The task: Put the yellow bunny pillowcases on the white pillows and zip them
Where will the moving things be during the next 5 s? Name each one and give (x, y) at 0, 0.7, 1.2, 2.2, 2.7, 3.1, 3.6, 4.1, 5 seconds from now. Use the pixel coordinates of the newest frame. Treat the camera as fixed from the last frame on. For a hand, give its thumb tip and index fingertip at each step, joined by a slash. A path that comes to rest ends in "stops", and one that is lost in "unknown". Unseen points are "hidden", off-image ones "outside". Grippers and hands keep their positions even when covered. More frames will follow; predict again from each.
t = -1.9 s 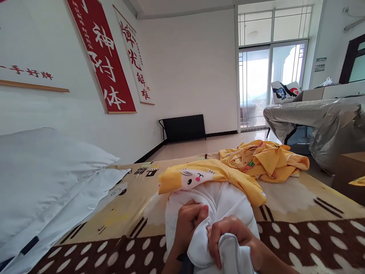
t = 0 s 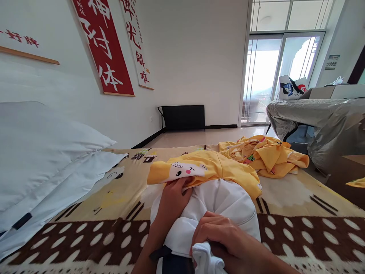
white pillow: (208, 213) (212, 231) (211, 230) (202, 216) (204, 214) (205, 223) (205, 213) (203, 216) (219, 201)
yellow bunny pillowcase: (205, 166) (212, 171) (211, 171) (199, 164) (201, 165) (211, 170) (208, 162) (206, 163) (209, 159)
left hand: (188, 187)/(191, 181) (217, 212)/(210, 199) (207, 208)/(212, 194) (184, 184)/(183, 180) (188, 192)/(188, 190) (214, 210)/(221, 209) (182, 202)/(189, 184) (187, 193)/(191, 187) (201, 200)/(209, 192)
right hand: (204, 247)/(196, 264) (203, 215)/(202, 214) (200, 207)/(197, 205) unknown

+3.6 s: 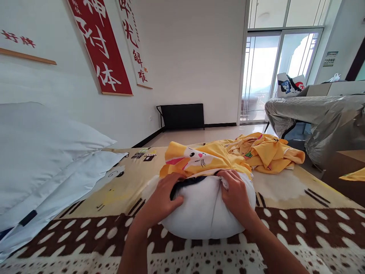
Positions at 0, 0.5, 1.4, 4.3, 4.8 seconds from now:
white pillow: (202, 205) (200, 208) (216, 195) hidden (214, 191)
yellow bunny pillowcase: (205, 158) (204, 160) (206, 156) (178, 172) (177, 155)
left hand: (180, 196)/(187, 180) (185, 188)/(190, 183) (198, 194)/(206, 187) (213, 191)/(220, 194) (169, 174)/(170, 173)
right hand: (226, 186)/(215, 177) (208, 203)/(200, 200) (209, 191)/(216, 176) unknown

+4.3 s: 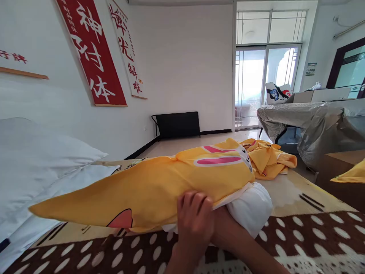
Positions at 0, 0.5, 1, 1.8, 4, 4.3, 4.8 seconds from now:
white pillow: hidden (208, 204) (203, 193) (166, 245) (180, 238) (182, 207) (191, 188)
yellow bunny pillowcase: (171, 186) (170, 168) (168, 160) (170, 183) (163, 194) (176, 166) (211, 161)
left hand: (207, 204)/(214, 207) (162, 189)/(163, 188) (157, 190)/(157, 197) (135, 206)/(130, 211) (213, 248)/(225, 223) (203, 212)/(210, 203) (198, 202)/(204, 195)

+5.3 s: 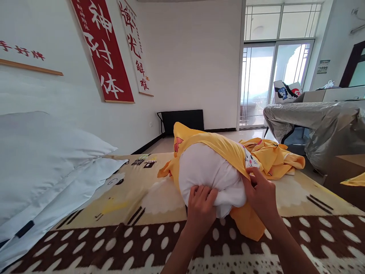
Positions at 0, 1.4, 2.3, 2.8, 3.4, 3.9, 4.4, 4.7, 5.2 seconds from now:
white pillow: (210, 175) (190, 172) (191, 170) (187, 170) (191, 172) (192, 171) (205, 166) (225, 166) (225, 169)
yellow bunny pillowcase: (225, 152) (224, 167) (224, 165) (221, 166) (225, 167) (226, 172) (239, 170) (234, 198) (236, 196)
left hand: (207, 200)/(216, 196) (183, 192)/(188, 185) (184, 193)/(191, 188) (181, 192)/(187, 187) (186, 193)/(193, 189) (187, 195)/(194, 190) (193, 191)/(196, 182) (206, 199)/(210, 187) (201, 194)/(196, 197)
right hand: (245, 177)/(244, 177) (205, 223)/(199, 218) (213, 206)/(205, 198) (209, 205)/(206, 199) (211, 209)/(210, 206) (201, 227)/(195, 226) (209, 211)/(207, 218) (218, 199)/(214, 204) (215, 203)/(211, 210)

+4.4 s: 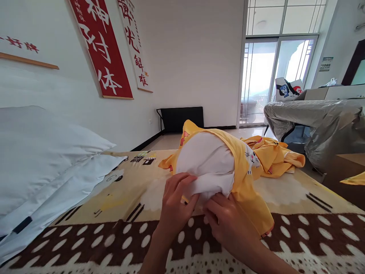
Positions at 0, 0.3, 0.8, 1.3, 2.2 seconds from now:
white pillow: (205, 164) (225, 164) (225, 167) (227, 165) (255, 151)
yellow bunny pillowcase: (240, 167) (234, 197) (236, 194) (222, 205) (240, 244)
left hand: (193, 189)/(195, 180) (206, 197)/(210, 185) (200, 191)/(195, 195) (205, 193)/(197, 193) (189, 131)/(174, 153)
right hand: (209, 209)/(206, 216) (217, 197)/(214, 202) (215, 201)/(210, 208) (234, 176)/(236, 185) (261, 167)/(261, 169)

